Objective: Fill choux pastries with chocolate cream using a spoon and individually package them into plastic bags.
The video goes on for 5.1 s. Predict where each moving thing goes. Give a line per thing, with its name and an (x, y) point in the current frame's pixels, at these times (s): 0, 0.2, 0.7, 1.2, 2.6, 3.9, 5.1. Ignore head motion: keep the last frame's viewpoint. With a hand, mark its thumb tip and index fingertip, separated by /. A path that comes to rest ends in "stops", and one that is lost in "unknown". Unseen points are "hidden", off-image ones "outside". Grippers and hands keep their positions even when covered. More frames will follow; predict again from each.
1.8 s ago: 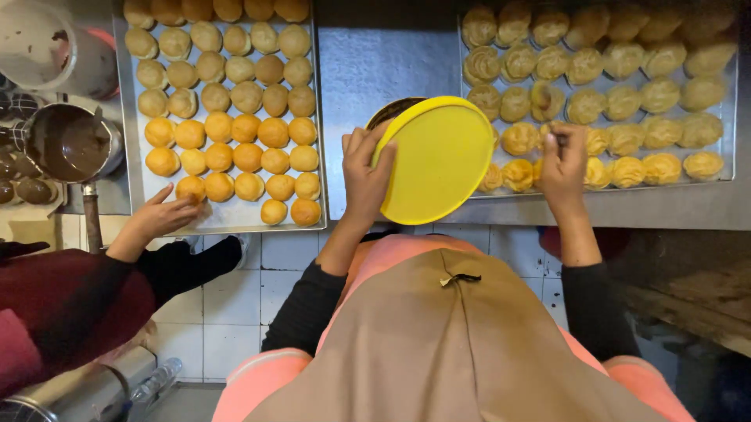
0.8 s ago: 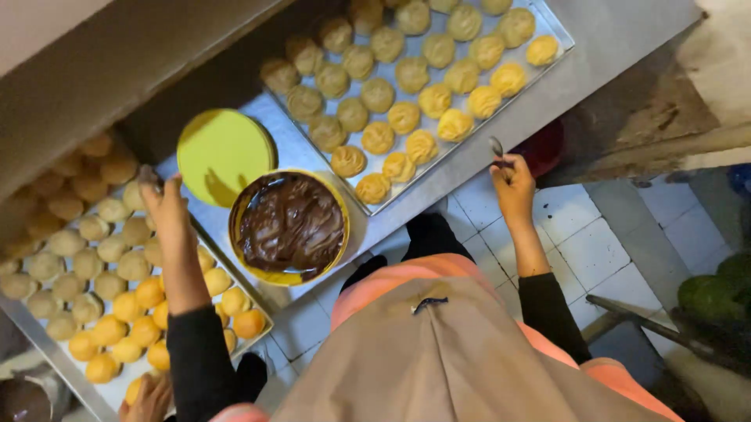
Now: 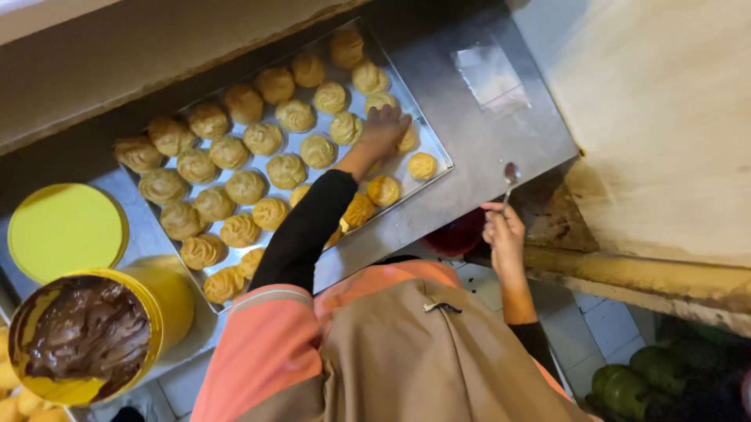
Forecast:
metal spoon: (508, 192) (501, 162) (319, 197) (223, 244) (206, 329) (271, 218) (285, 224)
swirled choux pastry: (402, 136) (405, 136) (251, 290) (130, 397) outside (48, 392) (57, 383)
left hand: (393, 148)/(407, 120) (410, 159)/(397, 112) (319, 275)/(247, 229) (239, 320)/(172, 291) (170, 354)/(126, 298) (146, 331)/(138, 298) (151, 328)/(142, 297)
right hand: (489, 213)/(483, 205) (484, 188)/(476, 170) (330, 235)/(312, 205) (254, 298)/(241, 235) (232, 326)/(214, 320) (289, 206)/(294, 210) (300, 211)/(306, 215)

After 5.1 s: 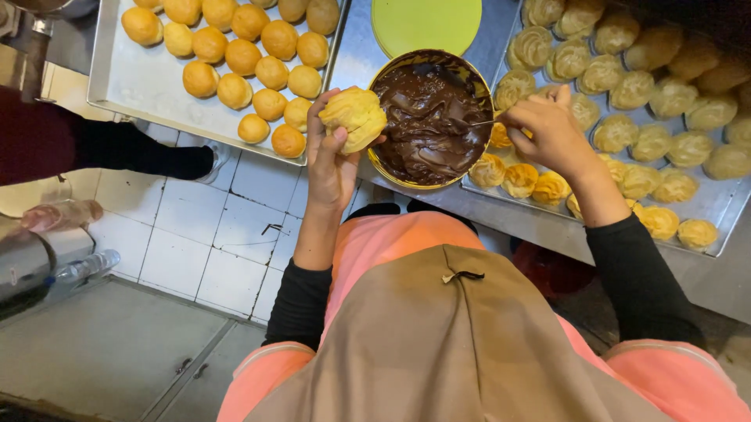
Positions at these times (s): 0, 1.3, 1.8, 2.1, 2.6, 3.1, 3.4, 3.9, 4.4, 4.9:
metal spoon: (479, 123) (476, 138) (458, 159) (480, 123) (478, 133) (449, 158) (467, 144) (481, 130) (472, 153) (461, 149)
swirled choux pastry: (353, 118) (335, 110) (338, 108) (357, 106) (363, 109) (360, 111) (364, 109) (382, 109) (393, 109) (396, 109)
left hand: (339, 128)/(333, 89) (320, 116)/(318, 86) (323, 114)/(316, 83) (353, 119)/(336, 80) (356, 122)/(343, 83) (354, 118)/(337, 87) (351, 116)/(329, 92) (384, 133)/(396, 121) (405, 138)/(417, 115) (406, 145)/(420, 114)
right hand: (505, 123)/(516, 131) (499, 133)/(507, 141) (480, 161)/(476, 154) (506, 135)/(495, 128) (490, 135)/(488, 137) (472, 159)/(462, 154) (489, 148)/(479, 143) (501, 151)/(499, 140) (489, 169)/(483, 154) (483, 169)/(476, 157)

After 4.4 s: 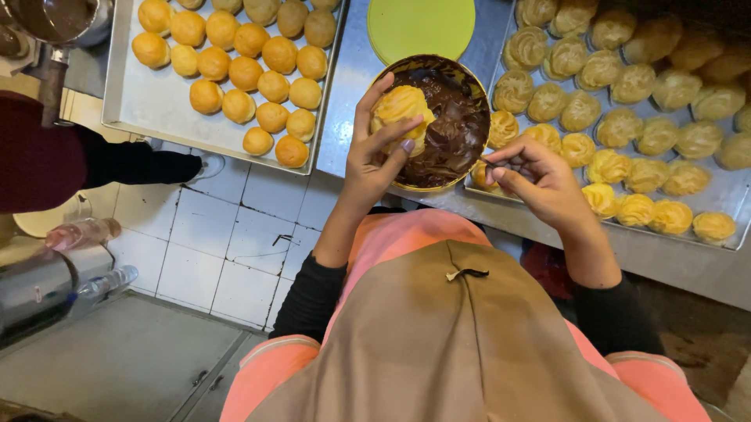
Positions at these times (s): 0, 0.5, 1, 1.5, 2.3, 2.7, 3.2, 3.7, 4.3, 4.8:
metal spoon: (481, 159) (470, 156) (461, 149) (462, 129) (463, 115) (472, 115) (479, 123) (457, 122) (462, 118) (459, 146)
swirled choux pastry: (401, 117) (404, 117) (409, 120) (416, 126) (414, 126) (413, 124) (403, 126) (366, 128) (370, 131) (373, 132)
left hand: (413, 145)/(424, 122) (415, 152)/(427, 121) (422, 158)/(433, 126) (421, 161)/(435, 133) (421, 160)/(431, 129) (419, 159)/(429, 123) (407, 160)/(410, 123) (374, 159)/(371, 128) (377, 164)/(376, 136) (382, 162)/(383, 134)
right hand: (498, 175)/(492, 160) (493, 175)/(485, 163) (504, 166)/(494, 161) (494, 129)/(498, 130) (513, 119)/(504, 112) (530, 125)/(520, 114) (530, 135)/(521, 128) (500, 121)/(494, 115) (467, 119)/(474, 119) (488, 142)/(484, 143)

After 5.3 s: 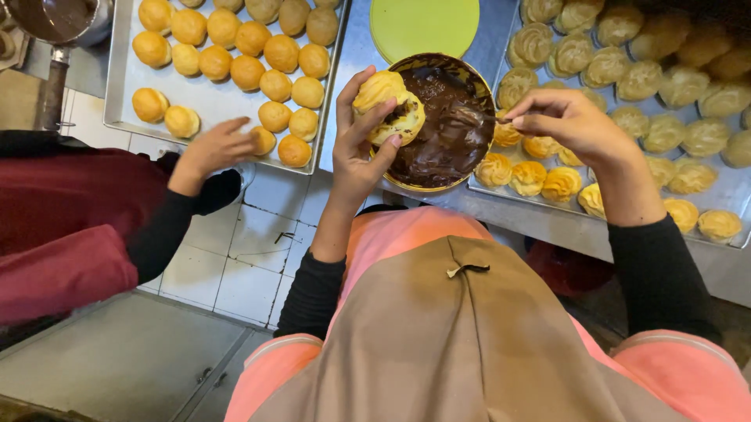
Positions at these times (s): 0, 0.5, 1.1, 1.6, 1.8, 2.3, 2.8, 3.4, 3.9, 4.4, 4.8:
metal spoon: (490, 118) (449, 112) (425, 117) (481, 103) (501, 91) (485, 101) (463, 102) (458, 123) (454, 113) (440, 121) (474, 119)
swirled choux pastry: (388, 108) (394, 110) (387, 108) (394, 110) (389, 109) (371, 126) (371, 126) (374, 119) (386, 114) (397, 118) (406, 126)
left hand: (399, 141)/(400, 104) (405, 145)/(407, 108) (400, 144)/(394, 103) (407, 147)/(400, 105) (407, 154)/(386, 101) (396, 164)/(374, 132) (397, 160)/(384, 136) (401, 148)/(383, 119) (413, 152)/(396, 113) (416, 161)/(395, 116) (430, 171)/(407, 124)
right hand: (518, 126)/(509, 123) (498, 119)/(484, 114) (481, 101)/(462, 94) (553, 86)/(533, 84) (571, 49)/(559, 61) (502, 88)/(499, 85) (480, 98)/(474, 100) (488, 113)/(475, 116) (499, 110)/(485, 111) (497, 103)/(474, 98) (529, 100)/(520, 99)

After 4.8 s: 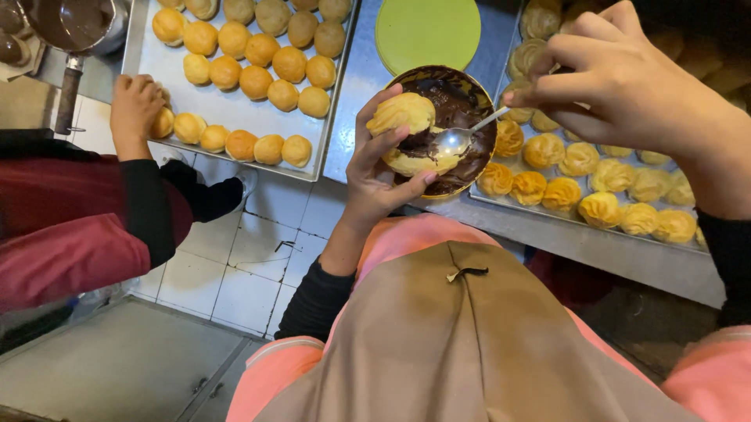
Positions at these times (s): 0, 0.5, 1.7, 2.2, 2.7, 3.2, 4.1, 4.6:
metal spoon: (479, 125) (522, 125) (489, 144) (527, 127) (484, 142) (525, 130) (478, 125) (489, 153)
swirled choux pastry: (411, 132) (417, 135) (401, 128) (413, 127) (434, 137) (438, 148) (394, 135) (403, 135)
left hand: (435, 177)/(411, 131) (440, 179)/(415, 133) (426, 163)/(395, 126) (433, 168)/(415, 125) (446, 190)/(419, 125) (454, 200)/(431, 137) (413, 175)/(387, 132) (429, 171)/(399, 132)
right hand: (534, 105)/(525, 105) (595, 102)/(575, 103) (507, 149)/(506, 150) (556, 142)/(549, 135) (538, 135)/(523, 128) (597, 99)/(581, 100) (502, 122)/(502, 123) (521, 150)/(508, 155)

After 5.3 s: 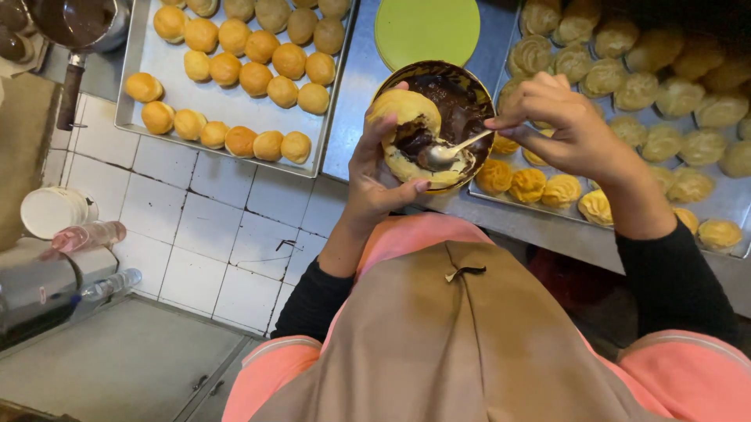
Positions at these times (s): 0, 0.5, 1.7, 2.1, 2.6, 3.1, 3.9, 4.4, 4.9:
metal spoon: (467, 143) (517, 132) (523, 112) (523, 110) (497, 89) (489, 110) (444, 123) (443, 125) (465, 134)
swirled choux pastry: (413, 135) (418, 143) (454, 157) (451, 157) (440, 153) (371, 149) (373, 159) (357, 147) (388, 142)
left hand: (430, 190)/(400, 119) (435, 192)/(411, 130) (457, 197)/(447, 146) (468, 188)/(459, 150) (446, 166)/(422, 96) (365, 152)/(354, 118) (365, 173)/(357, 137) (345, 151)/(339, 124) (380, 140)/(381, 112)
right hand: (506, 136)/(494, 133) (570, 114)/(560, 111) (476, 176)/(488, 150) (490, 166)/(481, 143) (456, 163)/(464, 127) (509, 118)/(504, 115) (464, 123)/(457, 117) (469, 127)/(462, 123) (494, 144)/(491, 138)

